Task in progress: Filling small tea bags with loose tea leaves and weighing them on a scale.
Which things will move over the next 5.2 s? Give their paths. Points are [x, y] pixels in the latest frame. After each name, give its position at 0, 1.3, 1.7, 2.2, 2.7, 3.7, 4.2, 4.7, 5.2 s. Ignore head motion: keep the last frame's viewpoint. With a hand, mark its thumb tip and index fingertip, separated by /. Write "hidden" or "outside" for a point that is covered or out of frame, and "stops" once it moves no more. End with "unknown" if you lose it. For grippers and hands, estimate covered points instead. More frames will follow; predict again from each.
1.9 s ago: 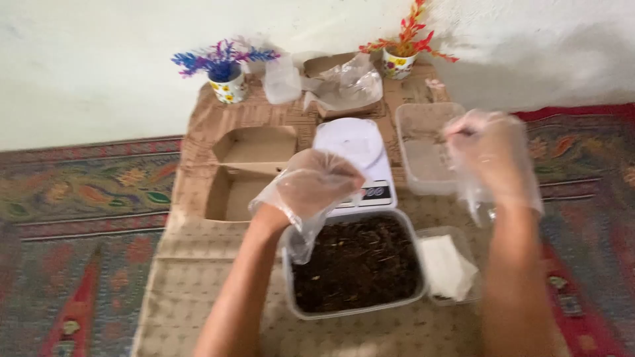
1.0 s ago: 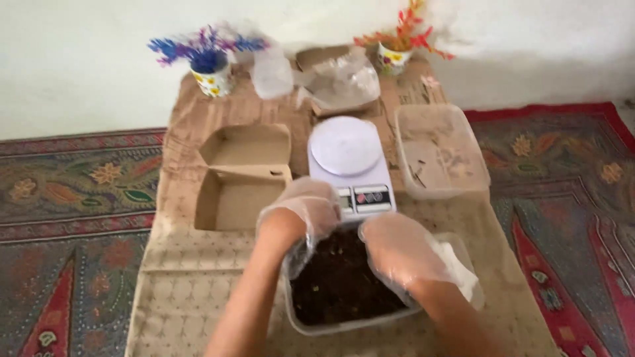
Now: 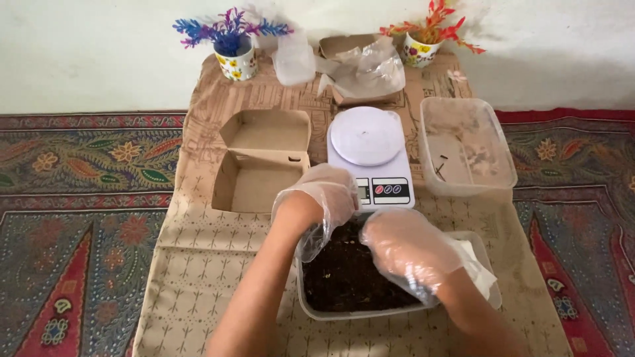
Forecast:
left hand: [347, 212]/[340, 204] [341, 208]/[337, 212] [342, 208]/[340, 210] [347, 205]/[340, 207] [343, 206]/[338, 208] [330, 198]/[328, 213] [331, 195]/[325, 213] [342, 204]/[340, 206] [340, 205]/[333, 206]
right hand: [388, 250]/[382, 253] [364, 244]/[362, 232] [355, 229]/[359, 245] [392, 234]/[375, 231] [392, 226]/[380, 219] [506, 148]/[481, 135] [483, 149]/[475, 134] [391, 204]/[374, 216] [348, 254]/[343, 255]

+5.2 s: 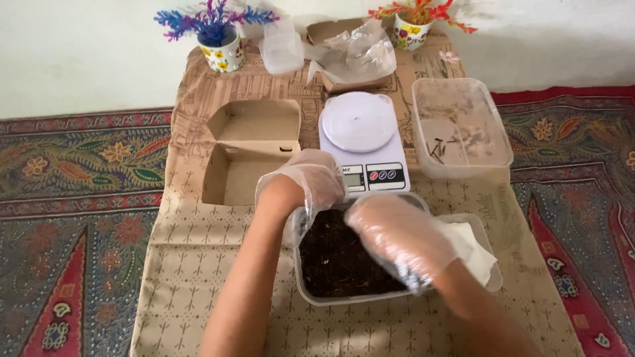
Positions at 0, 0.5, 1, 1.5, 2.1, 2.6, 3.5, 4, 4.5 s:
white empty tea bag: hidden hidden hidden hidden hidden hidden hidden [469, 260] [482, 258]
left hand: [332, 194]/[325, 195] [309, 186]/[307, 201] [329, 192]/[324, 207] [360, 203]/[347, 221] [444, 258]/[464, 250] [441, 259]/[439, 273] [452, 248]/[458, 250] [446, 239]/[445, 257] [458, 234]/[454, 247]
right hand: [343, 243]/[339, 245] [390, 187]/[381, 186] [475, 127]/[457, 118] [414, 232]/[409, 231] [486, 196]/[460, 171] [486, 186]/[462, 164] [494, 182]/[467, 163] [496, 185]/[470, 162] [501, 183]/[478, 160]

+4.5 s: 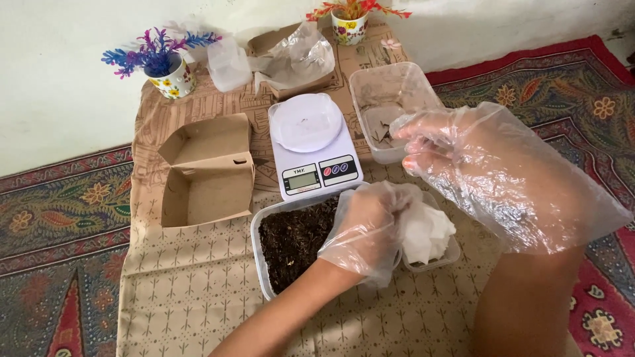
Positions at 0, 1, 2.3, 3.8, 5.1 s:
white empty tea bag: [423, 228] [380, 161] [327, 129] [336, 137] [297, 134]
left hand: [400, 210]/[394, 223] [364, 166]/[370, 160] [332, 144]/[339, 136] [342, 137]/[344, 133] [264, 113]/[265, 127]
right hand: [414, 154]/[397, 136] [407, 179]/[405, 146] [328, 159]/[333, 143] [341, 117]/[341, 123] [320, 152]/[310, 166]

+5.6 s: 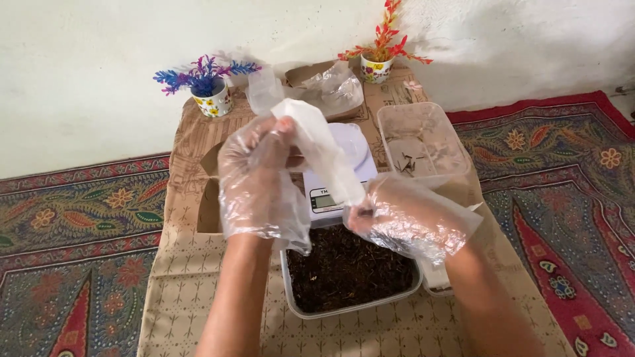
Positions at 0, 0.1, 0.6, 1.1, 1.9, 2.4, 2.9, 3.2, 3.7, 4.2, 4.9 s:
white empty tea bag: [323, 151] [318, 151] [340, 127] [345, 125] [330, 122] [336, 181] [340, 207] [333, 201] [328, 189] [366, 177] [371, 200]
left hand: [291, 126]/[294, 121] [285, 123]/[286, 121] [332, 154]/[331, 127] [347, 177]/[341, 181] [348, 176]/[347, 178] [339, 182]/[343, 179] [334, 183]/[306, 202] [325, 176]/[285, 192] [323, 166]/[293, 194] [355, 203]/[339, 219] [354, 223]/[326, 237]
right hand: [353, 219]/[346, 209] [359, 223]/[349, 210] [359, 190]/[363, 194] [355, 189]/[355, 178] [355, 189]/[368, 188] [362, 213]/[361, 199] [356, 198]/[348, 173] [362, 217]/[381, 200] [363, 221]/[368, 221] [365, 174]/[361, 170] [382, 158]/[373, 158]

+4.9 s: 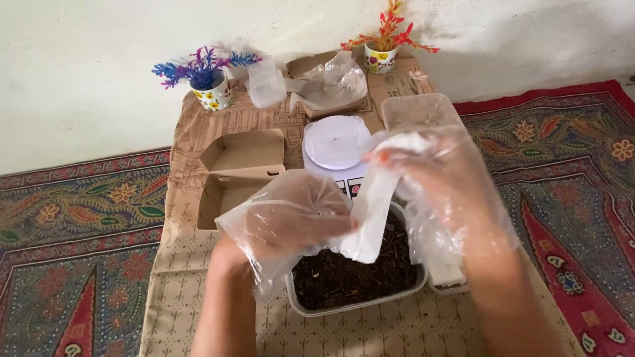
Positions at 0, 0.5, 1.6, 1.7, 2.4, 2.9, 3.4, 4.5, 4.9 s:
white empty tea bag: [375, 198] [351, 144] [353, 138] [352, 139] [354, 137] [349, 137] [340, 150] [362, 148] [361, 159]
left hand: [356, 223]/[327, 238] [350, 184]/[312, 211] [343, 167]/[343, 166] [348, 162]/[345, 150] [344, 154]/[354, 140] [341, 150]/[339, 151] [333, 153]/[326, 166] [340, 174]/[345, 174] [354, 179]/[349, 158]
right hand: [386, 154]/[377, 153] [385, 175]/[399, 77] [376, 156]/[374, 154] [371, 157]/[370, 151] [369, 157]/[382, 150] [366, 160]/[382, 146] [374, 169]/[376, 174] [389, 158]/[398, 147] [375, 179]/[370, 166]

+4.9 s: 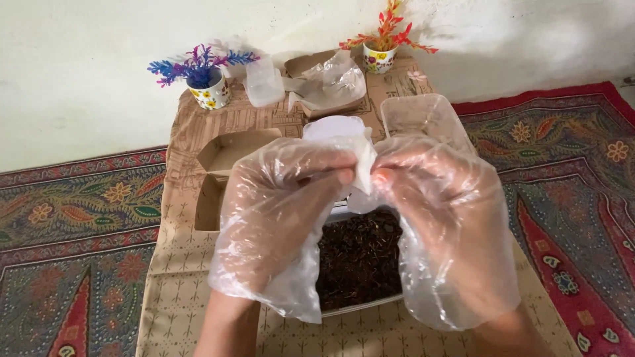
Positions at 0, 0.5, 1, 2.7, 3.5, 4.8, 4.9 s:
white empty tea bag: [363, 163] [374, 168] [379, 159] [388, 147] [391, 153] [385, 195] [386, 206]
left hand: [356, 184]/[352, 162] [367, 196]/[364, 169] [358, 192]/[365, 172] [304, 162]/[362, 166] [372, 189]/[368, 196] [374, 198]/[353, 123] [374, 210]/[371, 150]
right hand: [377, 183]/[372, 170] [377, 182]/[381, 177] [380, 181]/[383, 179] [391, 185]/[396, 180] [372, 202]/[396, 182] [411, 203]/[425, 206] [408, 204]/[416, 215]

